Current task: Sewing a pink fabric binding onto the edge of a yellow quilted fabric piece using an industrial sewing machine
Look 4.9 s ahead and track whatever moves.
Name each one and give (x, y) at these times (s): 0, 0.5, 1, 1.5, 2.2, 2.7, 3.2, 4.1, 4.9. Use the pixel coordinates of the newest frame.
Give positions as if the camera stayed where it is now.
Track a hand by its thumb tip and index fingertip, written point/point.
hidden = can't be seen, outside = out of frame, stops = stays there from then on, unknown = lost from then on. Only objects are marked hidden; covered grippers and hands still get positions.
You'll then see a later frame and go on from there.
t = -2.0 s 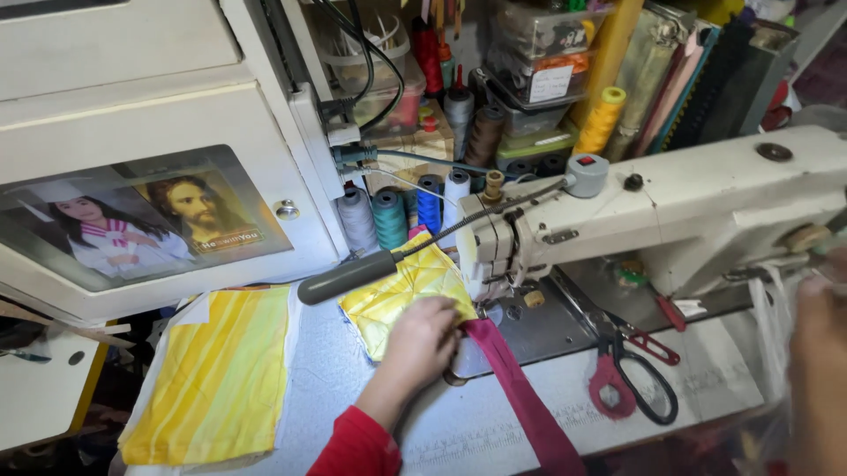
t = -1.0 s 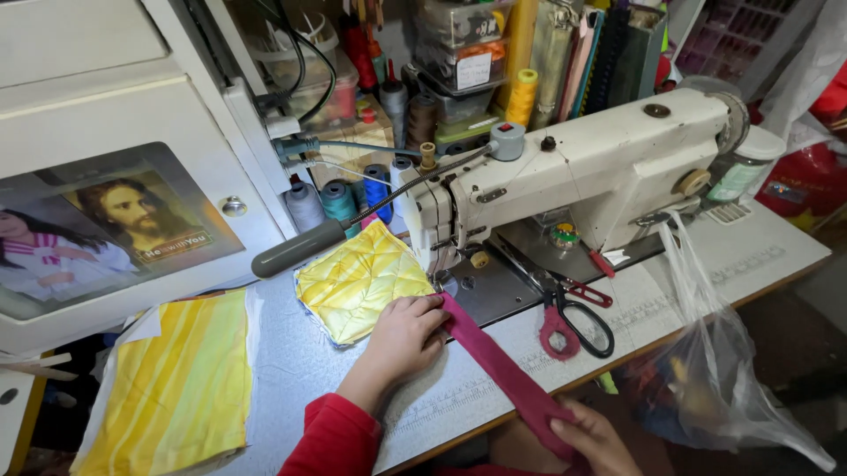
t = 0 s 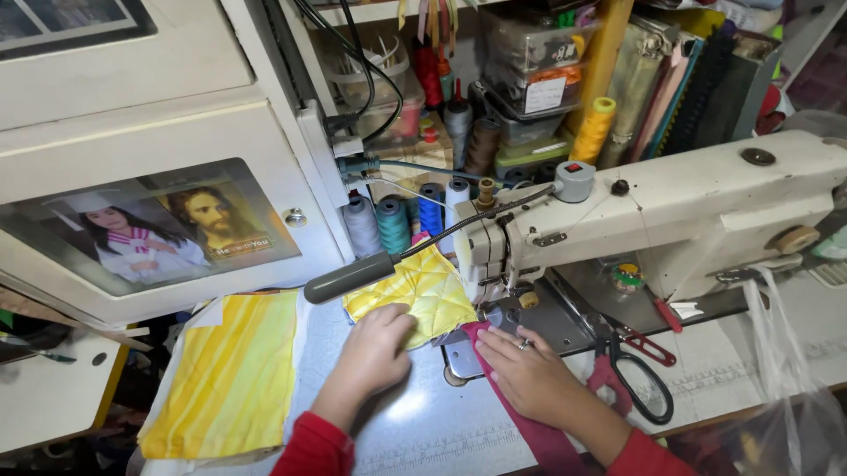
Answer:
yellow quilted fabric square: (413, 296) (432, 300) (417, 361) (418, 347) (440, 364) (446, 375) (475, 382) (452, 371) (467, 394)
pink fabric binding strip: (527, 420) (536, 438) (513, 451) (519, 447) (526, 446) (519, 455) (521, 458) (499, 465) hidden
left hand: (404, 351)/(417, 326) (427, 324)/(432, 318) (461, 322)/(473, 331) (438, 321)/(451, 313) (477, 338)/(474, 330) (475, 311)/(463, 324) (491, 314)/(485, 331) (469, 305)/(469, 314) (492, 364)/(499, 338)
right hand: (495, 373)/(476, 346) (495, 375)/(478, 349) (473, 380)/(473, 366) (487, 375)/(485, 360) (497, 372)/(489, 357) (489, 401)/(478, 360) (528, 349)/(520, 325) (487, 400)/(475, 369) (489, 431)/(497, 367)

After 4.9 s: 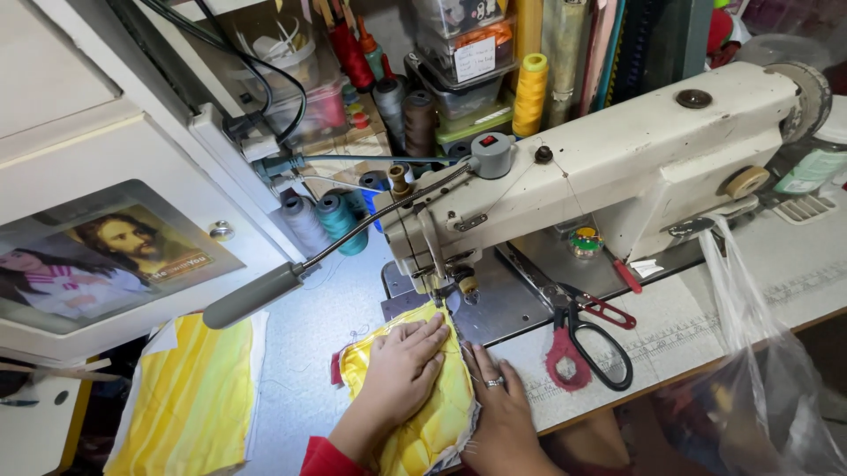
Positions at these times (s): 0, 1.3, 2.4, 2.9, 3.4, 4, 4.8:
yellow quilted fabric square: (417, 390) (406, 382) (389, 377) (381, 347) (375, 346) (387, 367) (390, 362)
pink fabric binding strip: hidden hidden hidden (460, 380) (469, 397) (472, 427) (471, 434)
left hand: (440, 356)/(449, 327) (444, 372)/(444, 332) (468, 439)/(449, 385) (405, 376)/(411, 379) (402, 376)/(403, 386) (434, 401)/(440, 390) (454, 413)/(453, 396)
right hand: (446, 423)/(448, 358) (468, 435)/(455, 371) (465, 422)/(471, 380) (485, 422)/(493, 414) (482, 412)/(479, 399) (480, 423)/(475, 386) (481, 427)/(468, 372)

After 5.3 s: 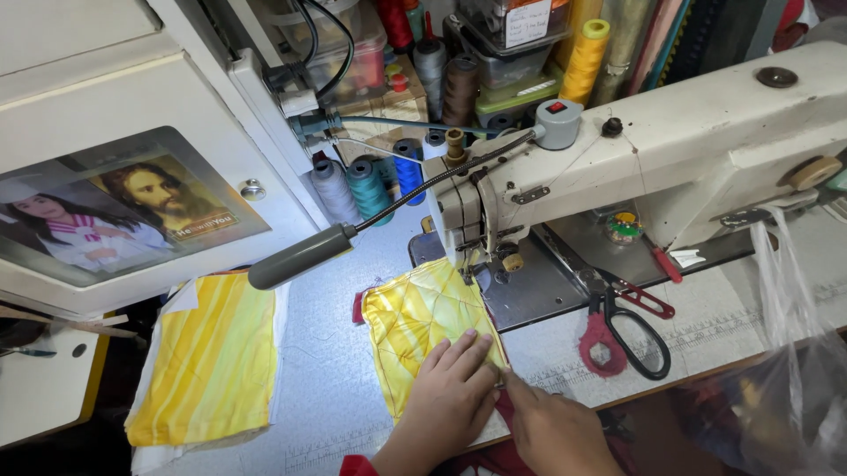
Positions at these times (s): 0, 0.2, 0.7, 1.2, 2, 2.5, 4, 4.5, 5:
yellow quilted fabric square: (431, 333) (430, 330) (424, 311) (418, 300) (418, 287) (407, 271) (406, 272) (397, 262) (395, 263)
pink fabric binding strip: (504, 405) (506, 407) (499, 384) (492, 371) (489, 364) (516, 401) (504, 409) (508, 394) (505, 390)
left hand: (498, 390)/(493, 377) (497, 387)/(496, 353) (490, 362)/(488, 325) (484, 343)/(481, 311) (481, 334)/(471, 288) (468, 316)/(460, 284) (463, 309)/(462, 310) (457, 300)/(452, 303) (458, 304)/(457, 299)
right hand: (520, 410)/(505, 367) (521, 411)/(506, 369) (512, 387)/(502, 351) (506, 369)/(495, 335) (498, 359)/(488, 326) (493, 333)/(480, 308) (491, 341)/(479, 304) (488, 320)/(471, 289) (489, 325)/(480, 297)

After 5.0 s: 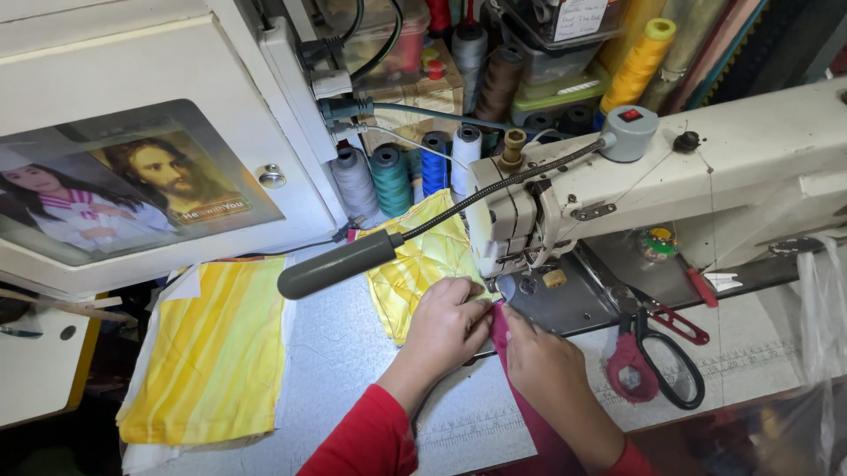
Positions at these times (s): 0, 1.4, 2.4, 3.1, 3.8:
yellow quilted fabric square: (421, 267) (424, 265) (410, 299) (423, 338) (431, 342)
pink fabric binding strip: (529, 410) (532, 413) (523, 399) (545, 418) (531, 441)
left hand: (487, 316)/(485, 311) (482, 311)/(478, 306) (419, 371)/(443, 319) (470, 394)/(478, 334) (485, 327)/(485, 338)
right hand: (515, 339)/(506, 308) (517, 331)/(499, 300) (511, 335)/(500, 308) (511, 343)/(501, 320) (492, 359)/(487, 343)

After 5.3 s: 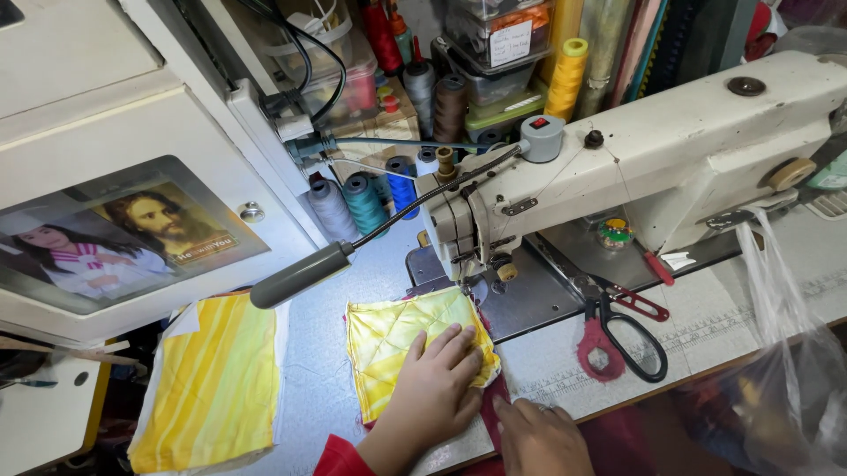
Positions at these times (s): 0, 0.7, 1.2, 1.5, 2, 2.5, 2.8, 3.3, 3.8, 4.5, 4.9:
pink fabric binding strip: (495, 407) (488, 424) (510, 422) (510, 422) (510, 422) (510, 422) (510, 422) (510, 422) (504, 400) (495, 399) (509, 414)
left hand: (478, 392)/(481, 356) (491, 387)/(478, 340) (492, 392)/(463, 322) (494, 393)/(465, 325) (500, 388)/(469, 316) (499, 380)/(467, 309) (491, 364)/(462, 296) (488, 356)/(465, 307) (490, 355)/(475, 332) stops
right hand: (506, 431)/(499, 398) (503, 435)/(494, 404) (483, 324)/(470, 305) (485, 324)/(476, 306) (493, 326)/(474, 312) (492, 324)/(475, 307) (489, 317)/(474, 298) (504, 341)/(489, 322) (519, 415)/(506, 386) (499, 420)/(498, 391) (492, 357)/(480, 327)

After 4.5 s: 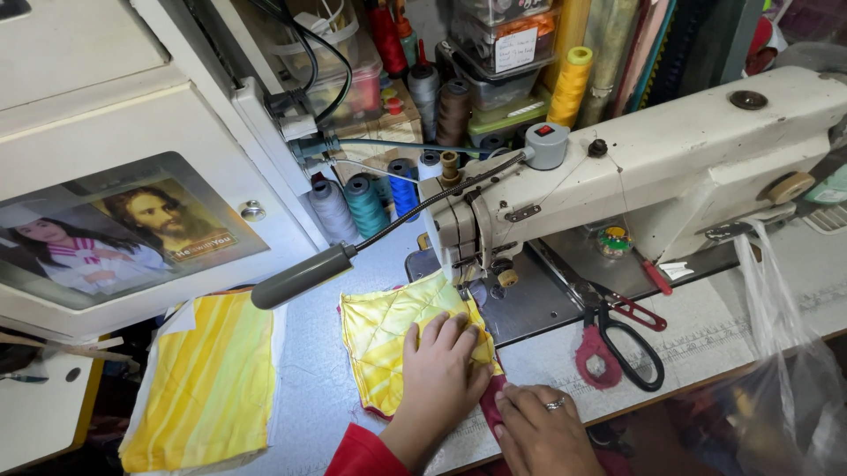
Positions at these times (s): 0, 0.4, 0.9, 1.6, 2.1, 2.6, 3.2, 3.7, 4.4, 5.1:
yellow quilted fabric square: (416, 342) (413, 341) (412, 336) (408, 321) (407, 317) (409, 319) (409, 317) (409, 317) (404, 305) (398, 295)
pink fabric binding strip: (494, 405) (508, 420) (512, 418) (514, 405) (493, 392) (491, 387) (505, 407) (510, 409) (511, 402) (513, 400)
left hand: (489, 367)/(478, 332) (486, 365)/(475, 332) (486, 359)/(468, 326) (479, 344)/(464, 317) (474, 341)/(463, 331) (476, 344)/(465, 328) (479, 348)/(472, 344) (477, 349)/(472, 323) (473, 339)/(465, 313) (466, 318)/(458, 321)
right hand: (498, 426)/(497, 397) (492, 363)/(480, 332) (490, 351)/(482, 326) (499, 353)/(485, 330) (503, 386)/(501, 361) (508, 420)/(498, 373) (496, 367)/(484, 346) (497, 355)/(484, 339) (492, 344)/(478, 323) (486, 331)/(473, 310)

